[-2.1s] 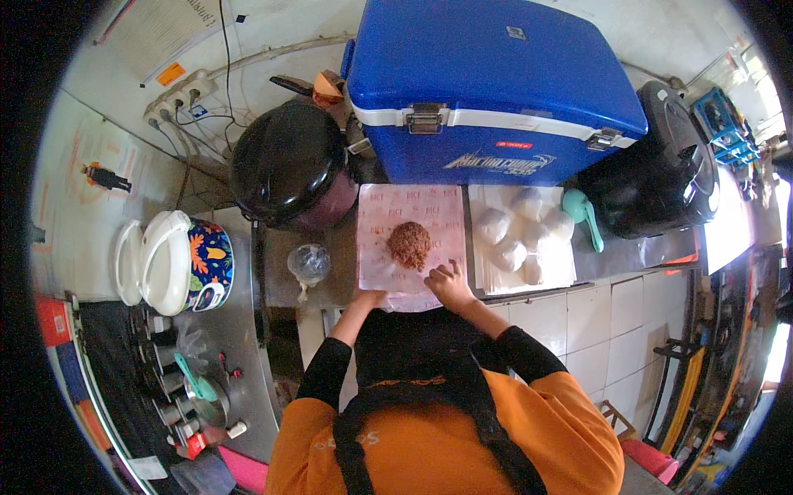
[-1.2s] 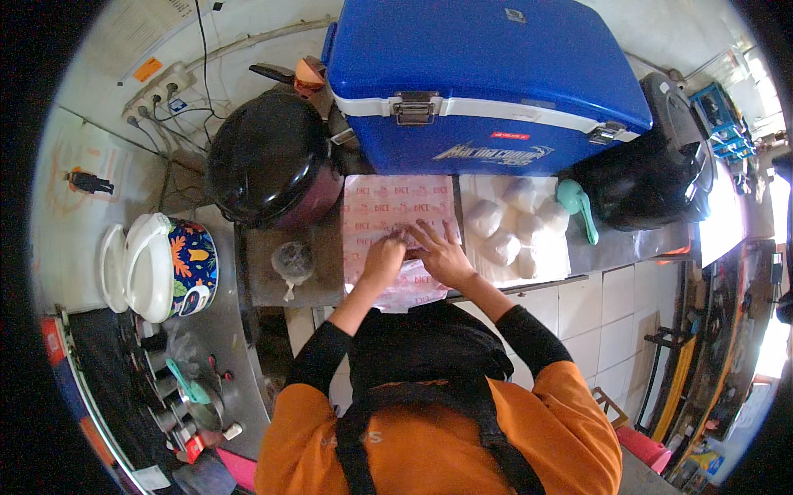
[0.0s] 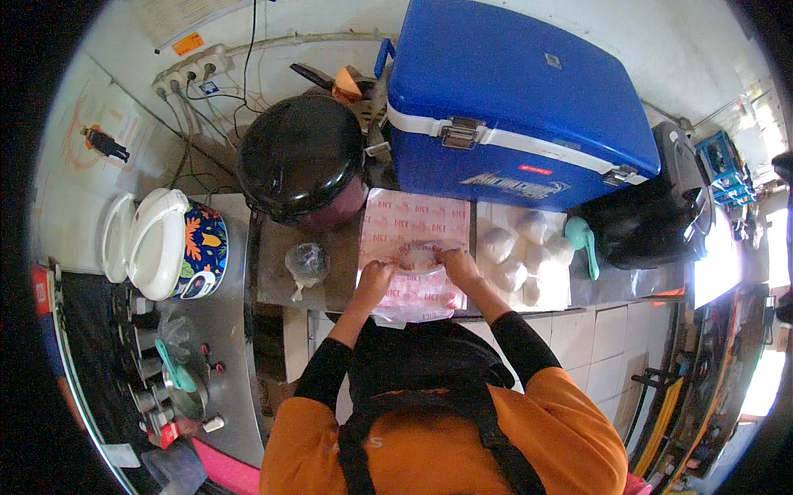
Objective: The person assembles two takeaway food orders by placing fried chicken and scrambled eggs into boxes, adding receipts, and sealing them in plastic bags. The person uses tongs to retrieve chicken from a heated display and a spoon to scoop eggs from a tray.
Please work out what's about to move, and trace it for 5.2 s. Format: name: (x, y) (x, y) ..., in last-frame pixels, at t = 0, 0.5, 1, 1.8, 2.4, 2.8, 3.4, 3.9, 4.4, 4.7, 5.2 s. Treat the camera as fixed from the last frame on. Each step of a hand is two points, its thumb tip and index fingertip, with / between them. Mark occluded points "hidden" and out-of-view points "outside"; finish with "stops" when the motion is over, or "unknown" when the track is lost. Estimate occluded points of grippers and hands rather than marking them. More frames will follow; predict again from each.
rice portion in printed wrapping paper: (418, 257) (420, 261) (441, 247) (244, 422) (242, 444) (242, 444) (242, 444) (250, 444) (258, 444) (240, 488) (250, 486)
purple printed takeaway box: hidden hidden hidden hidden hidden hidden (289, 487) (263, 469) outside (259, 481) (254, 488)
left hand: (394, 272)/(397, 265) (409, 274)/(402, 255) (454, 248)/(439, 237) (248, 408)/(248, 411) (247, 458)/(243, 464) (289, 488)/(285, 493) (278, 484)/(277, 481) outside outside outside outside
right hand: (443, 264)/(439, 259) (437, 273)/(437, 256) (439, 264)/(439, 255) (254, 388)/(234, 379) unknown

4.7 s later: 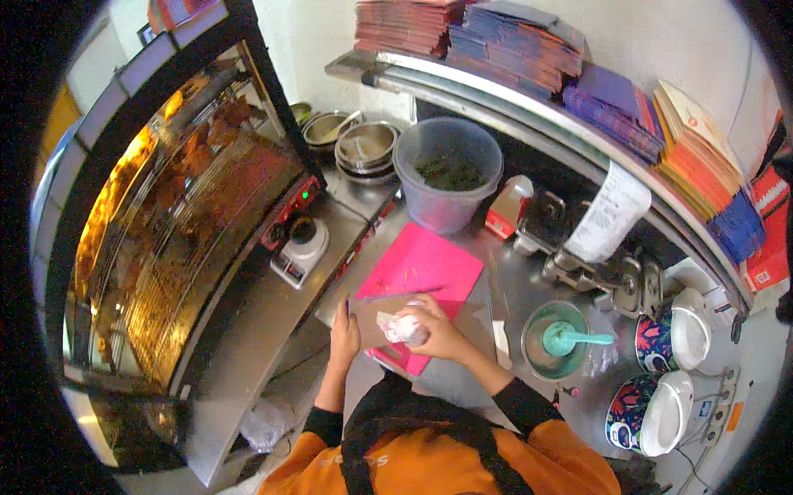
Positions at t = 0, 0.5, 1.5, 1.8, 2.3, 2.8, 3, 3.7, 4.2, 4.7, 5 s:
rice portion in printed wrapping paper: (406, 327) (379, 287) (407, 303) (381, 325) (365, 345) (321, 316) (300, 317) (301, 317) (293, 316) (299, 322) (276, 320)
purple printed takeaway box: (389, 322) (370, 282) (393, 297) (364, 321) (354, 347) (309, 321) (291, 318) (290, 321) (281, 319) (288, 328) (265, 322)
small green packet: hidden hidden (385, 319) (348, 346) (343, 375) (303, 349) (286, 347) (289, 349) (281, 347) (285, 354) (264, 348)
clear plastic glove: (601, 359) (601, 359) (601, 359) (576, 336) (489, 262) (326, 134) (292, 124) (150, 159) (151, 169) (147, 194) (207, 193)
sliding glass display door: hidden hidden hidden hidden (216, 176) (216, 176) (216, 176) (156, 234) (140, 261) stops
left hand: (350, 316)/(342, 295) (332, 280)/(328, 270) (354, 300)/(360, 293) (331, 332)/(334, 319) (322, 366)/(316, 350) (283, 343)/(277, 333) (266, 339)/(262, 332) (268, 347)/(268, 343) (260, 342)/(261, 341) (266, 350)/(265, 346) (252, 343)/(248, 340)
right hand: (411, 345)/(403, 316) (437, 175)/(427, 172) (479, 332)/(482, 308) (590, 310)/(588, 306) (645, 309)/(649, 307) (355, 164)/(346, 154) (312, 127)/(312, 120) (194, 173)/(184, 147) (174, 157)/(171, 144) (176, 182)/(178, 171) (258, 197)/(263, 186)

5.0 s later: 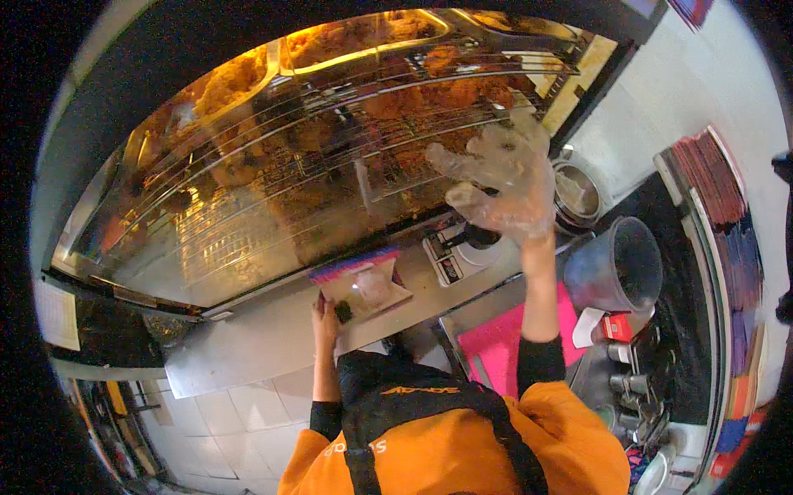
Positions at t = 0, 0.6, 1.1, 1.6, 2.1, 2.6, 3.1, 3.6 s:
clear plastic glove: (498, 176) (493, 286) (487, 272) (472, 227) (462, 250) (497, 237) (497, 96) (478, 65)
left hand: (333, 301)/(325, 290) (441, 320)/(460, 306) (451, 302)/(457, 293) (478, 303)/(482, 292) (451, 266)/(447, 249) (456, 279)/(457, 276) (477, 327)/(479, 318) (403, 314)/(401, 306)
right hand: (522, 210)/(515, 190) (503, 296)/(499, 264) (460, 276)/(473, 225) (507, 208)/(458, 168) (464, 259)/(446, 225) (551, 255)/(511, 197) (438, 77)/(443, 39) (416, 9)/outside

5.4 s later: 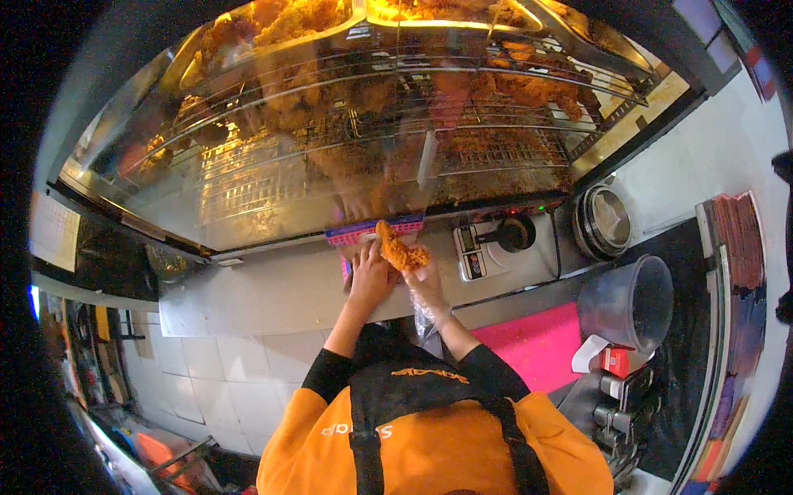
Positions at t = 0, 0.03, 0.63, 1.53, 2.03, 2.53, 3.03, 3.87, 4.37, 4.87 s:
rice portion in printed wrapping paper: (383, 263) (383, 263) (383, 263) (383, 263) (383, 263) (383, 263) (383, 263) (373, 241) (297, 278) (231, 402)
purple printed takeaway box: (375, 247) (375, 245) (376, 260) (370, 245) (361, 237) (392, 241) (394, 245) (377, 230) (301, 267) (224, 394)
white paper receipt: (590, 354) (590, 354) (590, 354) (590, 354) (590, 354) (589, 340) (590, 337) (593, 334) (591, 330) (551, 320)
clear plastic glove: (424, 291) (424, 289) (432, 247) (623, 226) (546, 393) (574, 399) (603, 404) stops
fried chicken piece: (400, 251) (399, 252) (408, 261) (408, 261) (408, 261) (408, 261) (408, 261) (399, 239) (324, 266) (234, 385)
sliding glass display door: (341, 136) (341, 136) (341, 136) (511, 103) (501, 99) stops
left hand: (397, 274)/(391, 249) (395, 274)/(389, 251) (380, 272)/(368, 251) (342, 266)/(337, 250) (342, 245)/(327, 233) (365, 255)/(371, 242) (381, 257)/(385, 253) (357, 242)/(344, 237) (273, 287)/(268, 277) (214, 419)/(219, 414)
right hand: (398, 276)/(408, 250) (398, 276)/(406, 250) (417, 235)/(400, 205) (609, 196)/(602, 180) (532, 388)/(528, 384) (603, 337)/(600, 331) (595, 331)/(597, 329) (599, 318)/(600, 320) (597, 328)/(610, 321) (559, 333)/(561, 323)

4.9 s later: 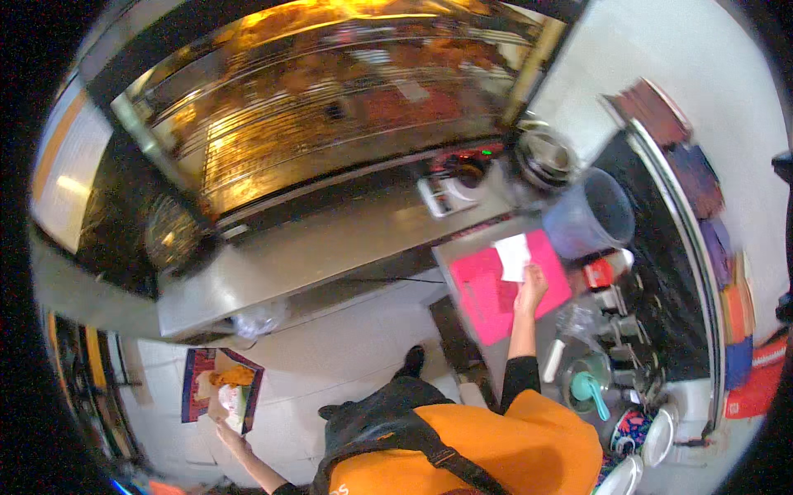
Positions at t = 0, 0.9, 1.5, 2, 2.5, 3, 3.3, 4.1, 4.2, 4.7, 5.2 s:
rice portion in printed wrapping paper: (230, 397) outside outside hidden hidden hidden hidden hidden hidden hidden hidden
purple printed takeaway box: (223, 389) outside outside hidden hidden hidden hidden hidden hidden hidden hidden
white paper receipt: (512, 257) (123, 445) hidden outside hidden hidden hidden hidden hidden hidden hidden
fried chicken piece: (232, 376) (182, 489) outside hidden hidden hidden hidden hidden hidden hidden hidden
left hand: (215, 417)/(220, 416) outside outside outside outside outside outside outside outside outside outside
right hand: (524, 268)/(523, 260) (129, 445)/(119, 441) unknown

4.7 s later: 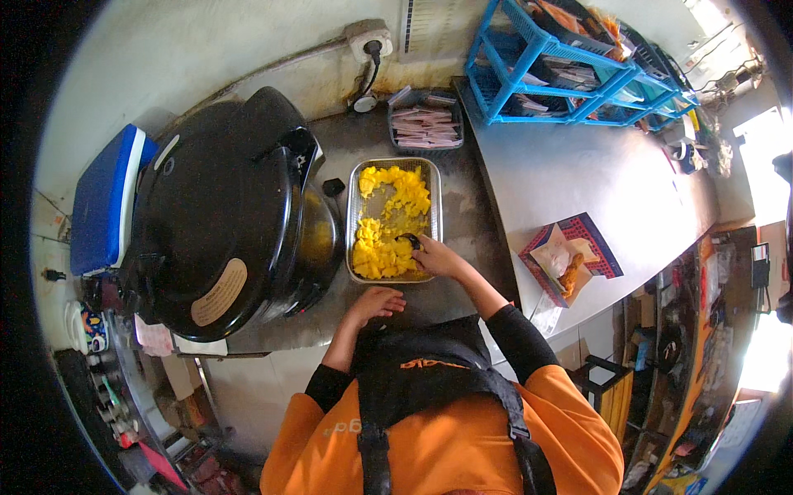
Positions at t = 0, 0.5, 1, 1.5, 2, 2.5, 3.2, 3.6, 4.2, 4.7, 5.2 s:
rice portion in printed wrapping paper: (556, 257) (556, 257) (556, 257) (556, 257) (556, 257) (552, 259) (626, 228) (651, 195) stops
purple printed takeaway box: (569, 260) (569, 260) (563, 260) (568, 264) (568, 264) (565, 261) (636, 223) (659, 188) stops
white paper receipt: (546, 317) (546, 317) (546, 317) (546, 317) (546, 317) (539, 316) (619, 265) (645, 232) (662, 223) stops
fried chicken piece: (571, 275) (571, 275) (571, 275) (571, 275) (571, 275) (566, 274) (637, 232) (660, 195) stops
black scoop spoon: (409, 243) (501, 231) (555, 244) (447, 242) (381, 217) (381, 217) hidden hidden hidden hidden hidden
scoop of scrambled egg: (403, 246) (496, 228) (534, 246) (534, 246) (534, 246) (531, 243) (609, 225) (641, 200) stops
orange-red sauce packet: hidden hidden hidden hidden hidden hidden hidden hidden (673, 59) (657, 183) (645, 186)
left hand: (394, 288)/(401, 297) (456, 265)/(458, 262) (525, 236)/(524, 233) (428, 279)/(429, 281) (451, 310)/(453, 310) (509, 316)/(523, 295) (602, 279)/(608, 255) (638, 250)/(639, 227) (658, 219)/(657, 215) (643, 201)/(641, 190) (644, 222)/(644, 216)
right hand: (411, 250)/(411, 243) (512, 242)/(506, 233) (553, 269)/(565, 241) (469, 263)/(473, 242) (460, 370)/(458, 356) (558, 295)/(573, 284) (640, 235)/(638, 230) (687, 160)/(685, 159) (686, 66)/(684, 62) (668, 189)/(667, 186) (672, 201)/(673, 194)

